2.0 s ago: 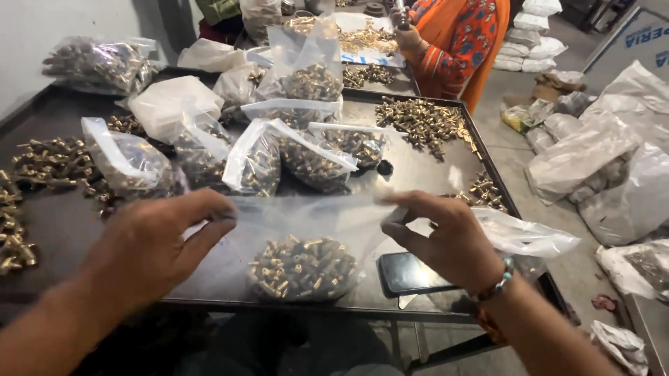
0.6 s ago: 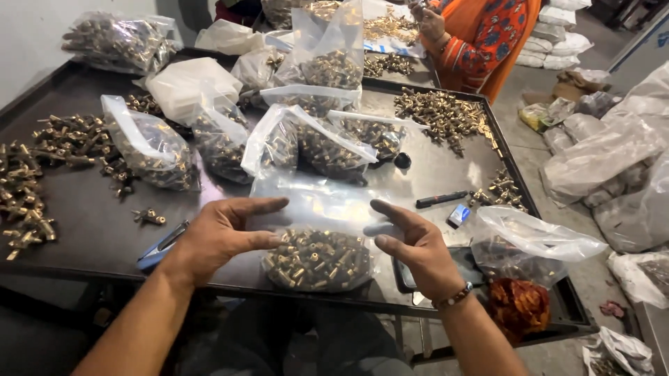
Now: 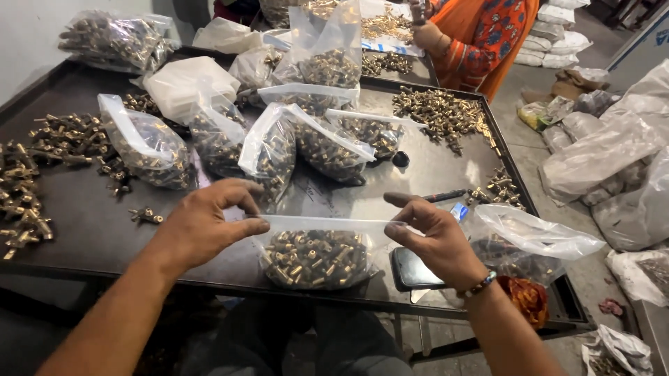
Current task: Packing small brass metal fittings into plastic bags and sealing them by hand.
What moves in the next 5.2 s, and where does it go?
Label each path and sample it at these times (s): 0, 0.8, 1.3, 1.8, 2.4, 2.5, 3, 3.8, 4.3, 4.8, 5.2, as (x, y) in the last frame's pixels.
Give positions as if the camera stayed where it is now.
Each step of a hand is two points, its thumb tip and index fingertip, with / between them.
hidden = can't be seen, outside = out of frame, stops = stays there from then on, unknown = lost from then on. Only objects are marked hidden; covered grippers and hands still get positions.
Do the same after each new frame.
clear plastic bag of brass fittings: (317, 253) (311, 257) (317, 266) (322, 267) (322, 262) (322, 263) (320, 264) (310, 264) stops
left hand: (266, 227)/(256, 217) (263, 220)/(269, 217) (286, 258)/(289, 237) (281, 259)/(283, 243) (281, 254)/(283, 236) (281, 251)/(283, 235) (290, 256)/(282, 233) (283, 241)/(281, 242) (264, 261)/(273, 242) (270, 251)/(269, 237) (266, 260)/(263, 243)
right hand: (391, 227)/(391, 225) (343, 225)/(353, 233) (341, 239)/(346, 240) (346, 239)/(348, 241) (348, 233)/(350, 236) (349, 232)/(350, 235) (352, 230)/(351, 235) (322, 259)/(327, 236) (324, 259)/(325, 246) (345, 250)/(351, 238) (352, 254)/(355, 236)

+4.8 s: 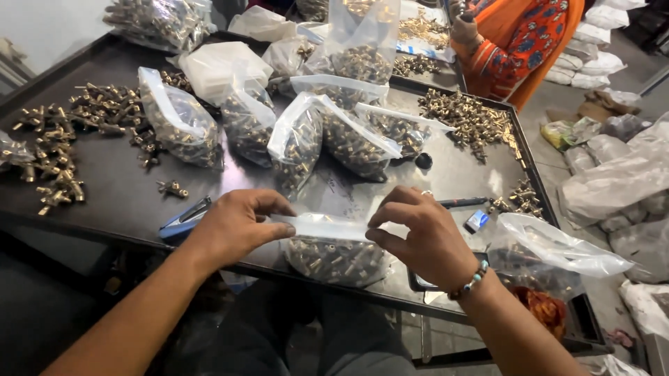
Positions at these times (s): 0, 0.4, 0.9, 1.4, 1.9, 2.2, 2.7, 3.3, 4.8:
clear plastic bag of brass fittings: (332, 251) (331, 249) (332, 247) (340, 251) (327, 252) (317, 255) (320, 255) (320, 258) (369, 263)
blue stapler: (185, 221) (185, 221) (185, 221) (185, 221) (185, 221) (185, 221) (201, 206) (286, 240) (364, 254)
left hand: (294, 233)/(293, 219) (289, 241)/(288, 225) (284, 209)/(282, 202) (294, 240)/(294, 219) (290, 233)/(287, 222) (269, 227)/(269, 213) (219, 218)/(206, 196) (284, 258)/(290, 225) (362, 266)/(360, 238)
right hand: (370, 238)/(376, 228) (375, 244)/(380, 226) (381, 223)/(390, 226) (386, 236)/(387, 232) (323, 245)/(326, 234) (318, 236)/(322, 234) (319, 236)/(324, 232) (321, 238)/(322, 233) (393, 250)/(397, 242)

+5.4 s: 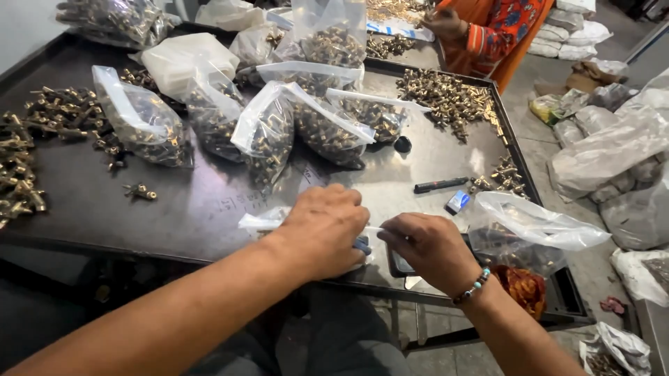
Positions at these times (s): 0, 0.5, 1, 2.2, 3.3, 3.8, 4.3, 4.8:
clear plastic bag of brass fittings: (305, 238) (315, 238) (273, 217) (181, 149) (195, 150) stops
clear plastic bag of brass fittings: outside outside outside outside (273, 232) (263, 247) (283, 247) (271, 244)
blue stapler: (359, 244) (268, 200) (179, 220) (151, 216) stops
left hand: (358, 253)/(352, 229) (282, 213)/(265, 173) (200, 227)/(177, 203) outside (322, 171)/(282, 186) (273, 273)/(268, 234) (280, 270)/(281, 245) (228, 292)/(243, 238)
right hand: (384, 238)/(387, 233) (347, 271)/(378, 188) (292, 250)/(296, 195) (190, 184)/(214, 145) (323, 247)/(335, 226) (285, 267)/(289, 223) (349, 257)/(332, 242) (370, 293)/(337, 239)

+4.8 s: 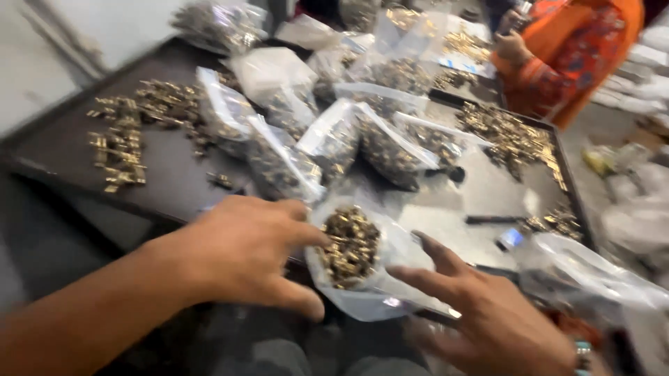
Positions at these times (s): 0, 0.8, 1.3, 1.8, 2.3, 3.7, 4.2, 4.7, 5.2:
clear plastic bag of brass fittings: (353, 251) (353, 236) (344, 229) (343, 223) (353, 242) (363, 215) (372, 230) (373, 237) (371, 241)
left hand: (303, 286)/(318, 241) (295, 242)/(292, 245) (295, 200)/(294, 200) (312, 166)/(295, 165) (321, 204)/(322, 172) (330, 154)/(333, 167) (328, 170)/(332, 185) (331, 174)/(327, 172) (331, 202)/(342, 195)
right hand: (426, 314)/(400, 258) (469, 159)/(457, 154) (467, 260)/(456, 251) (476, 224)/(468, 213) (456, 256)/(464, 217) (447, 199)/(429, 206) (460, 237)/(444, 239) (467, 255)/(475, 253) (436, 252)/(429, 229)

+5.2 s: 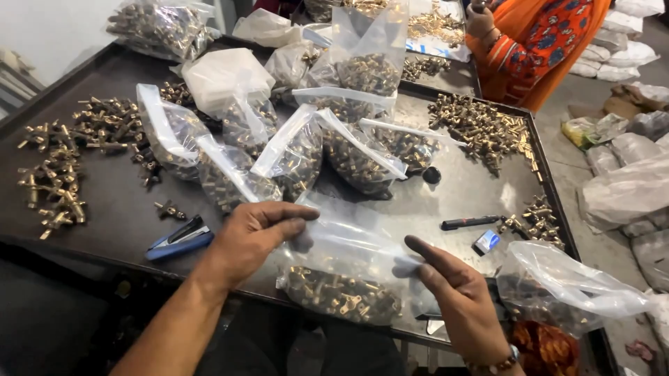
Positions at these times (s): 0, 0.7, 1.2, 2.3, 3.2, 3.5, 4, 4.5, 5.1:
clear plastic bag of brass fittings: (345, 274) (347, 279) (351, 284) (343, 287) (353, 294) (324, 290) (315, 287) (327, 276) (330, 286)
blue stapler: (180, 241) (180, 241) (180, 241) (180, 241) (180, 241) (180, 241) (189, 234) (278, 284) (316, 294)
left hand: (299, 227)/(313, 217) (293, 252)/(302, 228) (293, 253)/(288, 240) (310, 244)/(310, 238) (312, 293)/(306, 285) (314, 288)/(308, 283) (204, 246)/(181, 220) (287, 306)/(290, 248) (308, 275)/(308, 268)
right hand: (419, 272)/(410, 244) (422, 300)/(414, 257) (433, 289)/(431, 287) (395, 265)/(402, 277) (383, 288)/(382, 288) (334, 296)/(335, 284) (334, 291)/(336, 283) (339, 261)/(345, 258) (340, 275)/(342, 272)

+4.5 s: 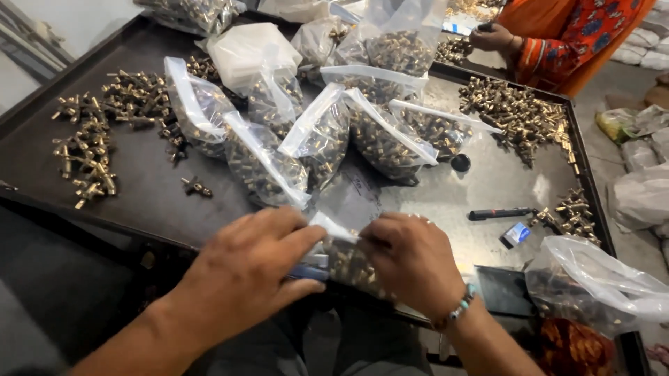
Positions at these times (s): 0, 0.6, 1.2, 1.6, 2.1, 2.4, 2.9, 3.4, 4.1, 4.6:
clear plastic bag of brass fittings: (353, 263) (352, 273) (393, 285) (397, 288) (377, 278) (356, 264) (352, 262) (351, 261) (348, 261) (383, 283)
blue stapler: (306, 268) (344, 280) (377, 290) hidden hidden hidden hidden (444, 310) (460, 315) (416, 230)
left hand: (314, 291)/(318, 233) (333, 262)/(332, 255) (365, 299)/(369, 276) (374, 288)/(373, 274) (405, 300)/(408, 292) (437, 324)/(434, 306) (431, 319)/(429, 299) (430, 323)/(430, 298) (433, 329)/(435, 300) (410, 247)/(409, 211)
right hand: (364, 249)/(370, 246) (365, 263)/(367, 260) (417, 294)/(424, 288) (442, 316)/(443, 293) (451, 315)/(455, 304) (462, 317)/(465, 309) (490, 317)/(482, 263) (497, 318)/(481, 265) (452, 346)/(466, 315) (416, 359)/(432, 330)

